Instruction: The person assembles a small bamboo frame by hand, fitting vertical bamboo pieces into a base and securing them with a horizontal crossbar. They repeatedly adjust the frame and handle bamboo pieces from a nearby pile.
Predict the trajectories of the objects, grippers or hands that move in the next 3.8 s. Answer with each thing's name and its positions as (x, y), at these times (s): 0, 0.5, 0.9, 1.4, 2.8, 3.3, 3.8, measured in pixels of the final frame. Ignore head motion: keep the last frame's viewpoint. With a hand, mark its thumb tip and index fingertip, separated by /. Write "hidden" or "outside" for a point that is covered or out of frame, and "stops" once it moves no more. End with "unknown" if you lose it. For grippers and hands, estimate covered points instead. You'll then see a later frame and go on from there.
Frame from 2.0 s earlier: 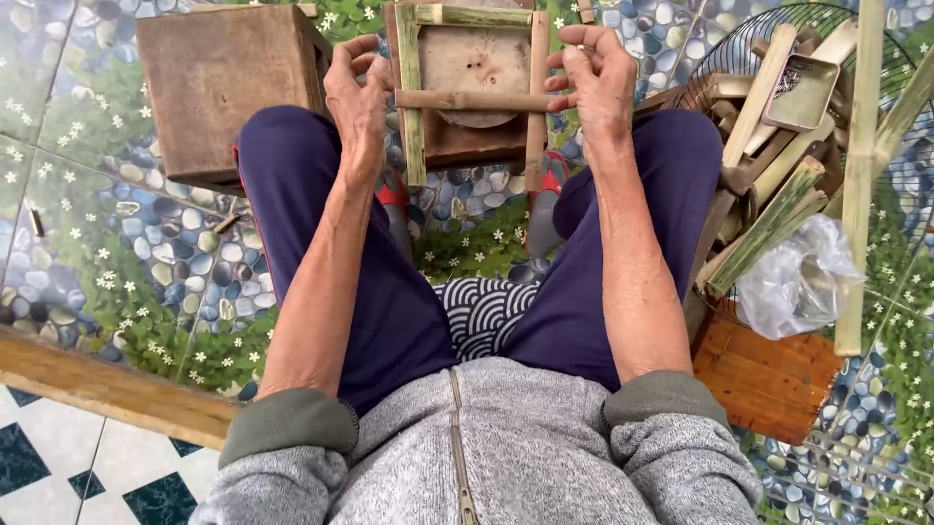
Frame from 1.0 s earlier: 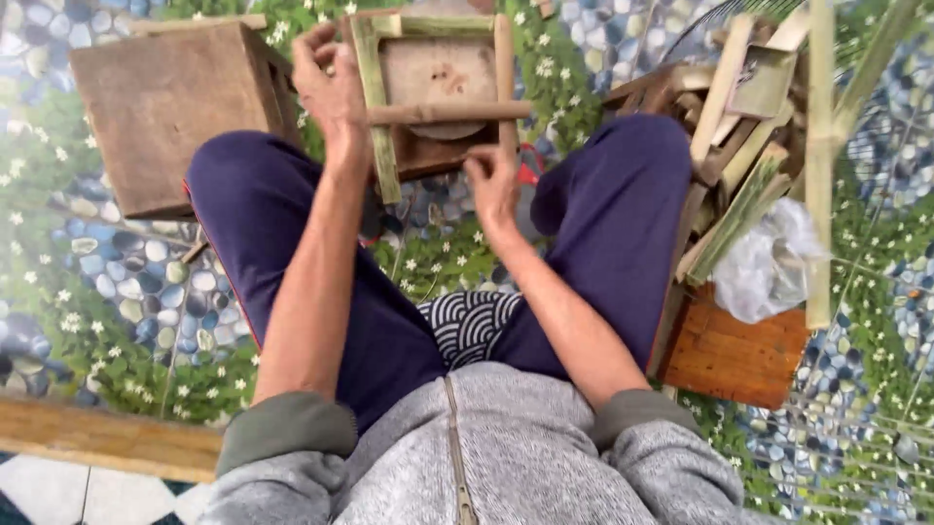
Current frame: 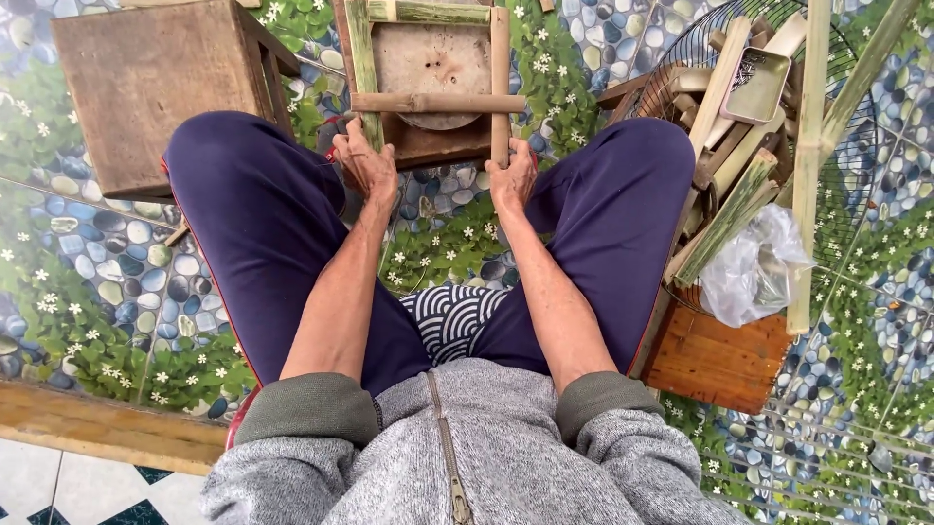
U-shaped bamboo frame: (363, 66) (362, 65) (363, 64) (365, 68) outside outside outside
brown split bamboo crossbar: (438, 102) (438, 102) (438, 102) (438, 106) outside outside outside
left hand: (388, 148)/(361, 123) (384, 149)/(358, 121) (385, 147)/(356, 121) (366, 118)/(347, 113) outside outside outside
right hand: (490, 161)/(509, 142) (491, 160)/(509, 141) (491, 159)/(512, 137) (515, 116)/(526, 113) outside outside outside

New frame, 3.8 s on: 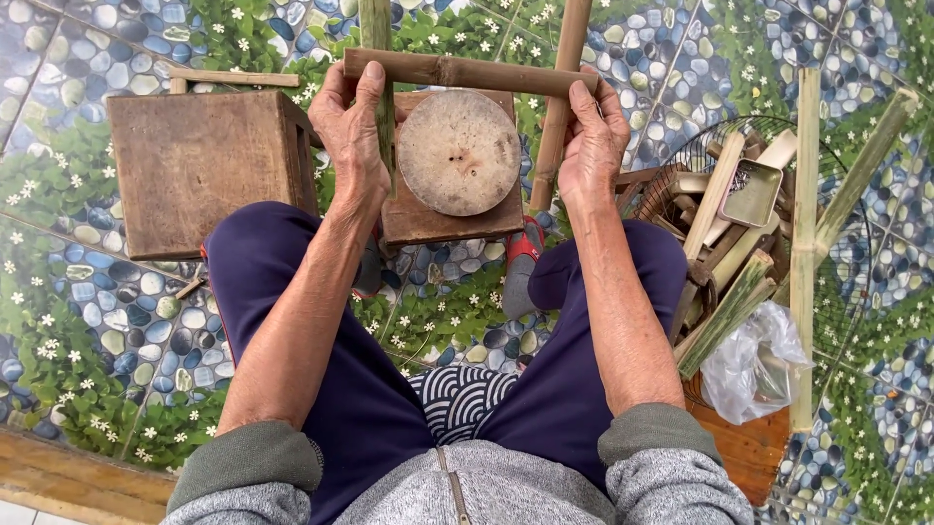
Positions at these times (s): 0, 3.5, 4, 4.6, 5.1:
U-shaped bamboo frame: (376, 32) hidden (346, 119) (376, 92) (388, 37)
brown split bamboo crossbar: (470, 74) (813, 326) (824, 283) stops
right hand: (577, 90)/(590, 72) (745, 351)/(759, 339) (696, 283)/(709, 267) (682, 249)/(686, 259) (668, 217)/(661, 225)

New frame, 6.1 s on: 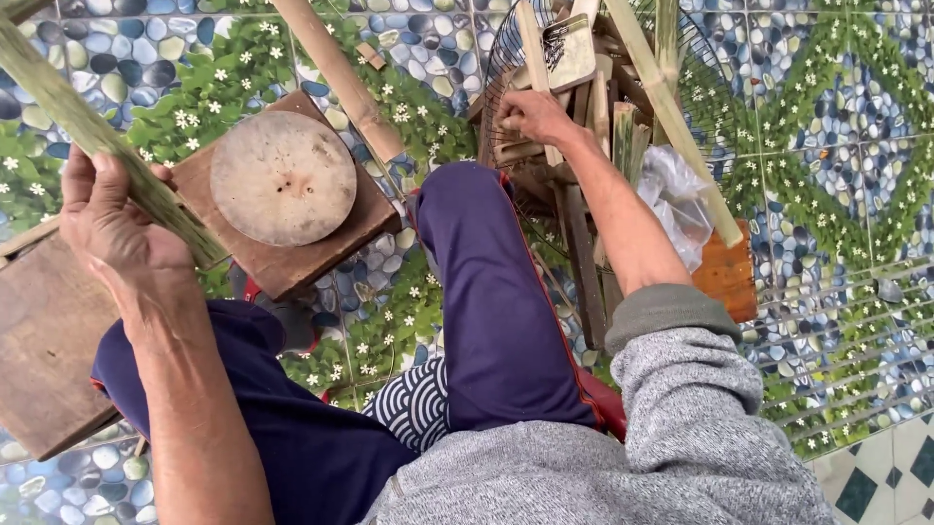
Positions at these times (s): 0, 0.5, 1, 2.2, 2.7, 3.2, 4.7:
U-shaped bamboo frame: (80, 124) (118, 163) (132, 172) (142, 222) (152, 220) (163, 217) (148, 196)
small rectangular nail tin: (566, 52) (566, 52) (563, 64) (649, 116) (684, 142) (664, 190) (664, 187)
left hand: (114, 155)/(86, 137) (110, 159)/(86, 139) (109, 149)/(99, 147) (117, 187)/(115, 178) unknown
right hand: (502, 123)/(499, 123) (530, 84)/(517, 83) (601, 86)/(594, 76) (674, 144)/(666, 134) (706, 173)/(703, 162) (693, 211)/(689, 204) (552, 121)/(557, 119)

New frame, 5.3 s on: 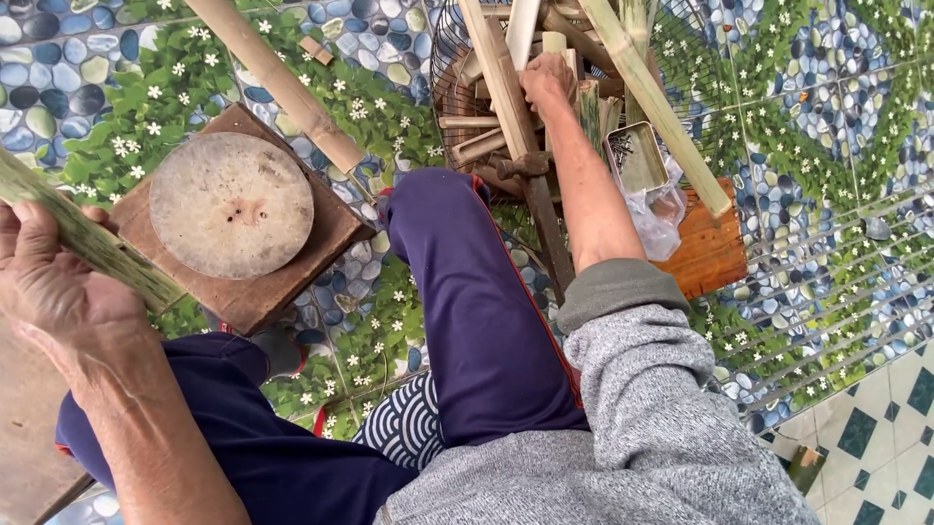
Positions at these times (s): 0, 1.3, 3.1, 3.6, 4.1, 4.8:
U-shaped bamboo frame: (66, 222) (68, 222) (92, 228) (96, 217) (104, 220) (105, 216)
thin pale bamboo strip: (522, 29) (510, 42) (621, 22) stops
left hand: (35, 203)/(9, 194) (37, 202)/(7, 193) (58, 195)/(58, 197) (61, 190)/(59, 196) (68, 190)/(63, 194) (73, 187)/(71, 192)

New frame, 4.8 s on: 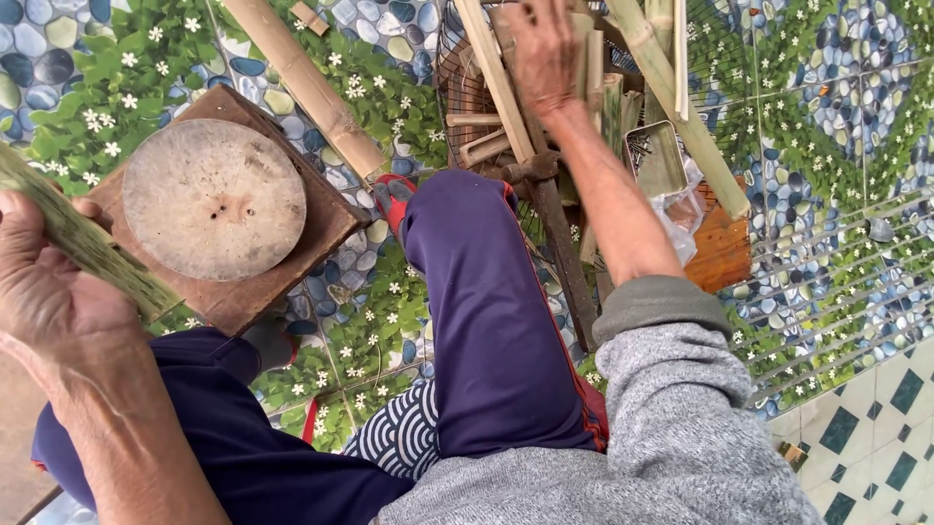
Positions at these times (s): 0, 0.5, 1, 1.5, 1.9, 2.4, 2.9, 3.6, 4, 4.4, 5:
U-shaped bamboo frame: (61, 222) (31, 219) outside (33, 239) (53, 225) (52, 224) outside (88, 271) (122, 282) (127, 281) (104, 316)
thick brown bamboo crossbar: hidden hidden hidden hidden hidden hidden outside (398, 2) (392, 0) (344, 23) (233, 214)
thin brown bamboo stick: hidden (593, 31) (577, 6) outside (570, 30) stops
left hand: (20, 191)/(19, 194) (21, 187)/outside outside (7, 191)/outside (20, 190)/(11, 188) (22, 191)/(11, 189) (23, 193)/outside (153, 244)/(142, 232) (188, 272)/(179, 258) (196, 274)/(179, 260) (155, 298)/(133, 287)
right hand: (526, 9)/outside (717, 35)/(724, 17) (700, 14)/outside (667, 9)/outside (557, 52)/(534, 28) (568, 46)/outside outside outside outside outside (301, 131)/(298, 122)

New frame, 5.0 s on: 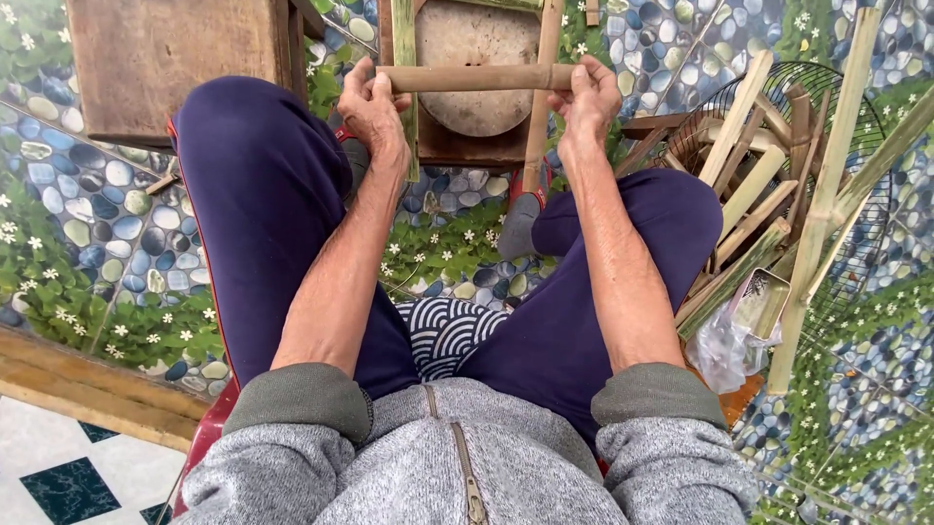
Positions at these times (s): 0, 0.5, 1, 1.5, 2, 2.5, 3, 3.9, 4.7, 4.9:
left hand: (379, 80)/(368, 59) (386, 87)/(376, 61) (379, 101)/(382, 67) (377, 91)/(354, 51) outside/(445, 1) (434, 17)/outside (443, 47)/outside (425, 165)/(383, 123) (412, 177)/(387, 141) (407, 173)/(387, 139)
right hand: (580, 68)/(581, 61) (559, 96)/(568, 82) (564, 105)/(571, 89) (570, 97)/(610, 70) (637, 37)/(637, 16) (626, 4)/outside outside (511, 175)/(554, 160) (522, 173)/(537, 162) (522, 173)/(537, 162)

